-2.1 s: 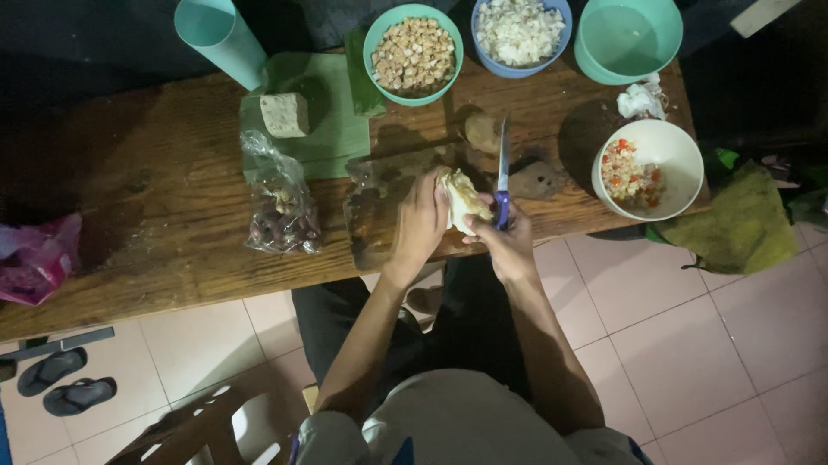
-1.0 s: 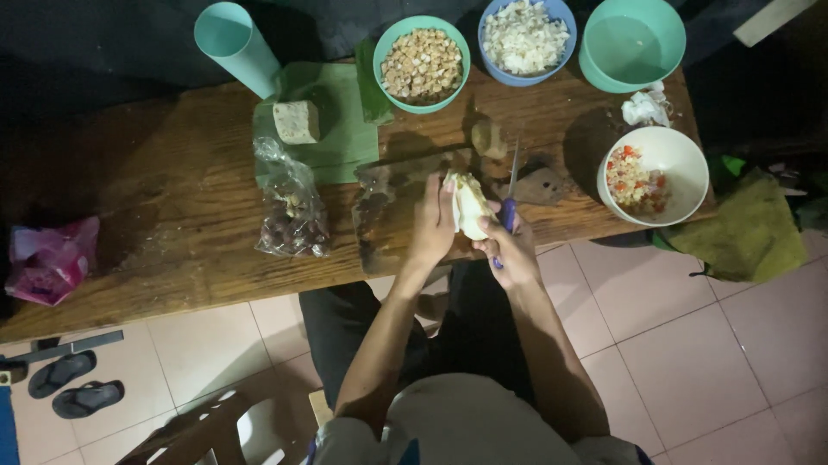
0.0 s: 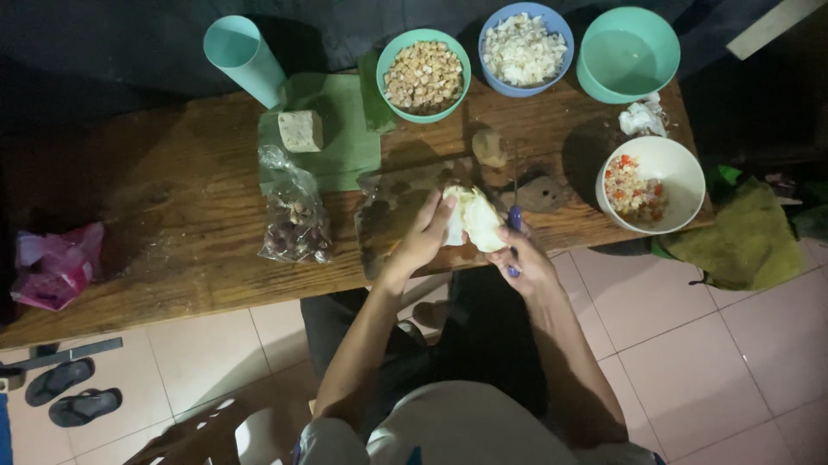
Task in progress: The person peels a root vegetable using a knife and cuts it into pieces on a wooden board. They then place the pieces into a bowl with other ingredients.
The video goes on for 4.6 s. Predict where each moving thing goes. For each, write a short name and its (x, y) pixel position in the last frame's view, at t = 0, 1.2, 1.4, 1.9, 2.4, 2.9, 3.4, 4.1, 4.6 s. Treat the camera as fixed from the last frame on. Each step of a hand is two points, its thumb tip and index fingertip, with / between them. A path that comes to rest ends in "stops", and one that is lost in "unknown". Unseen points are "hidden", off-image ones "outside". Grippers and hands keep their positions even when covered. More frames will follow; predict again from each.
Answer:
purple-handled knife: (515, 204) (547, 192) (519, 180) (488, 194) (466, 188) (450, 200) (447, 160) (449, 259) (436, 268)
pale yellow vegetable wedge: (483, 220) (508, 227) (494, 206) (463, 210) stops
ragged white vegetable piece: (454, 218) (411, 198) (418, 204) (424, 223) (435, 232) (428, 221) (427, 195) stops
flat white vegetable slice: hidden hidden hidden hidden (413, 232) hidden hidden (425, 249) (419, 249)
left hand: (452, 203)/(452, 192) (400, 182)/(416, 180) (415, 202)/(403, 181) (422, 225)/(417, 203) (426, 231)/(422, 222) (418, 232)/(413, 217) (396, 240)/(402, 227) (420, 265)/(420, 251) (419, 260)/(416, 250)
right hand: (498, 231)/(490, 217) (521, 245)/(521, 220) (491, 225)/(500, 195) (457, 229)/(475, 212) (444, 220)/(453, 209) (438, 217)/(447, 216) (439, 190)/(451, 187) (470, 307)/(465, 271) (458, 314)/(443, 279)

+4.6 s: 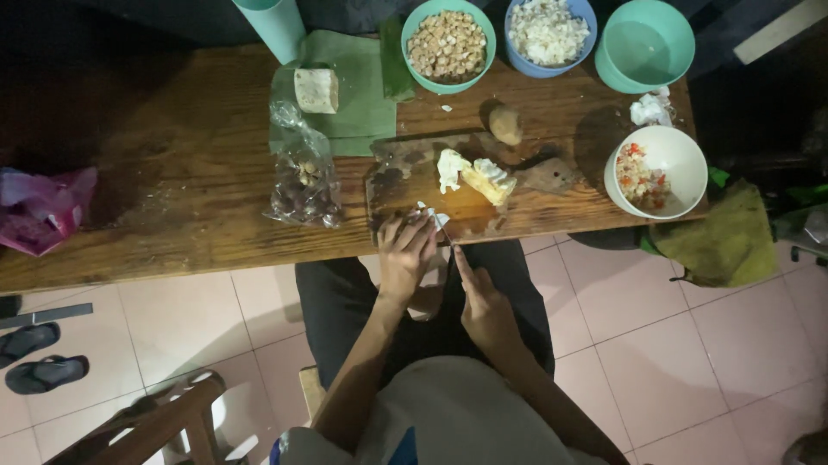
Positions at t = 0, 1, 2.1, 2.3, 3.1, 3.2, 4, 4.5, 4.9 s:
purple-handled knife: (450, 240) (453, 228) (432, 231) (434, 237) (475, 233) (472, 231) (444, 229) (437, 229) (466, 240)
left hand: (432, 233)/(431, 221) (420, 224)/(420, 216) (416, 226)/(418, 218) (414, 223)/(415, 215) (430, 223)/(431, 214) (426, 227)/(431, 210) (421, 222)/(415, 212) (422, 219)/(414, 210) (424, 221)/(421, 213)
right hand: (468, 289)/(459, 251) (465, 277)/(464, 234) (446, 279)/(441, 232) (449, 291)/(443, 243) (485, 261)/(480, 226) (485, 262)/(479, 228) (463, 267)/(453, 231) (455, 265)/(444, 230) (481, 281)/(473, 248)

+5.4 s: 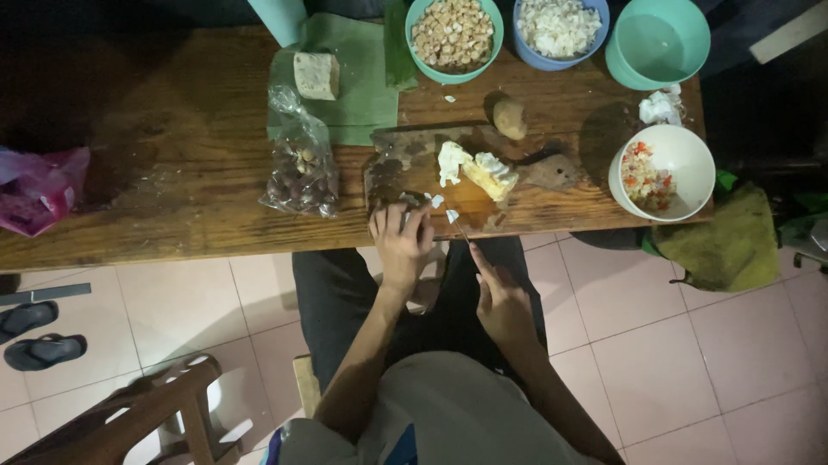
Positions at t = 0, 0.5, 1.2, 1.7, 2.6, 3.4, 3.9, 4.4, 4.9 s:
purple-handled knife: (467, 238) (465, 239) (476, 252) (475, 238) (495, 195) (470, 195) (486, 205) (503, 211) (515, 209)
left hand: (427, 221)/(427, 207) (451, 226)/(451, 214) (448, 221)/(441, 204) (445, 218)/(446, 211) (455, 233)/(448, 228) (436, 211)/(445, 186) (441, 204)/(437, 195) (446, 204)/(443, 197) (443, 201)/(437, 192)
right hand: (481, 277)/(473, 246) (473, 285)/(471, 249) (487, 295)/(484, 257) (478, 269)/(484, 235) (469, 221)/(486, 197) (459, 216)/(472, 198) (471, 226)/(485, 210) (490, 234)/(501, 218) (501, 232)/(513, 217)

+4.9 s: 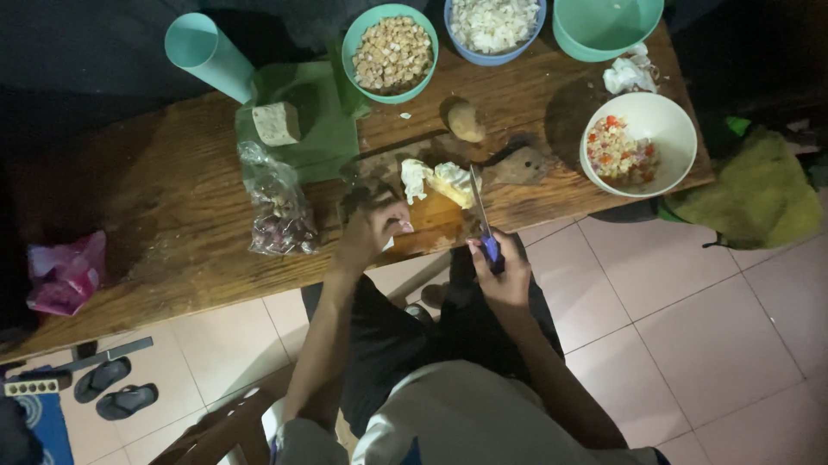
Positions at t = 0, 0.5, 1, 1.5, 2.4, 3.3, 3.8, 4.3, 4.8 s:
purple-handled knife: (484, 222) (490, 223) (497, 223) (512, 220) (494, 233) (422, 253) (411, 251) stops
flat white vegetable slice: (387, 243) (387, 243) (387, 243) (387, 243) (387, 243) (391, 227) (390, 225) (391, 228) (385, 229)
chopped white vegetable bits: (401, 225) (398, 225) (467, 15) outside hidden hidden hidden hidden hidden
left hand: (411, 226)/(404, 218) (415, 229)/(407, 222) (482, 18)/outside (491, 11)/outside (458, 12)/outside (396, 246)/(390, 235) (391, 248)/(392, 240) (392, 243)/(390, 236) (389, 241)/(385, 234)
right hand: (473, 247)/(484, 230) (480, 248)/(487, 233) (492, 253)/(497, 229) (500, 248)/(509, 227) (485, 261)/(492, 244) (441, 284)/(425, 250) (436, 283)/(415, 254) stops

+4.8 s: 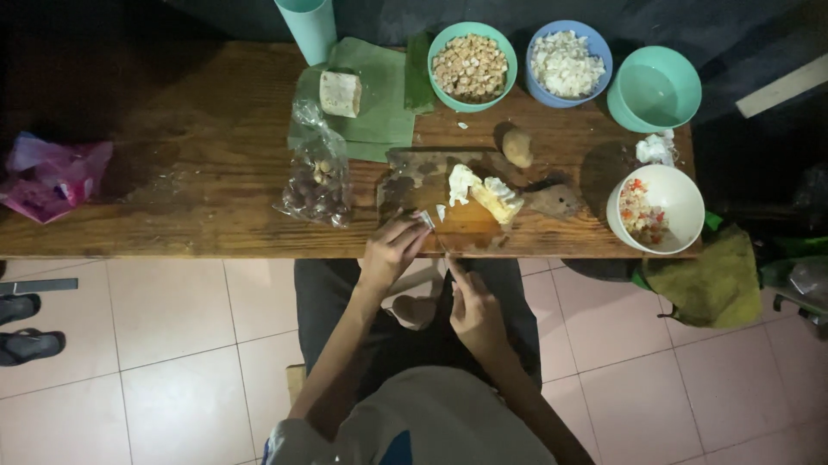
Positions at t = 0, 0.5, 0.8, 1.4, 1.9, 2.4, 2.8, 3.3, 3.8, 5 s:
purple-handled knife: (442, 249) (444, 245) (438, 237) (435, 233) (454, 242) (445, 242) (436, 238) (438, 239) (479, 249) (467, 257)
left hand: (424, 232)/(425, 225) (422, 234)/(426, 224) (423, 234)/(426, 225) (418, 233)/(420, 224) (419, 227)/(419, 216) (423, 224)/(424, 210) (424, 224)/(424, 211) (419, 222)/(418, 206) (442, 217)/(444, 207) (435, 240)/(435, 226)
right hand: (458, 289)/(451, 254) (461, 289)/(451, 248) (454, 277)/(445, 240) (453, 270)/(443, 237) (464, 285)/(463, 246) (447, 287)/(452, 244) (439, 284)/(444, 242) (444, 293)/(447, 248) (478, 285)/(485, 252) (489, 295)/(479, 264)

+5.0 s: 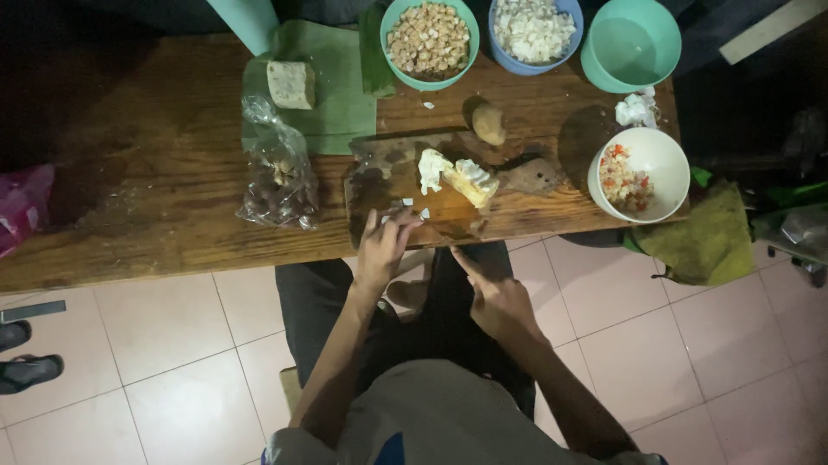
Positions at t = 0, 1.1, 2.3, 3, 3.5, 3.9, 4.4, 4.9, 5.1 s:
purple-handled knife: (449, 244) (463, 237) (470, 235) (488, 228) (489, 236) (467, 239) (421, 242) stops
chopped white vegetable bits: (415, 209) (417, 202) (421, 186) outside hidden hidden hidden hidden hidden
left hand: (414, 230)/(412, 216) (409, 209)/(403, 203) (411, 196)/(422, 191) outside outside (435, 129)/(422, 107) (398, 233)/(394, 227) (397, 234)/(385, 221) (395, 236)/(391, 229)
right hand: (475, 282)/(463, 250) (481, 275)/(473, 239) (489, 280)/(482, 246) (500, 278)/(503, 241) (501, 279)/(502, 242) (483, 279)/(483, 247) (442, 277)/(429, 246) (447, 281)/(431, 252) (444, 277)/(425, 245)

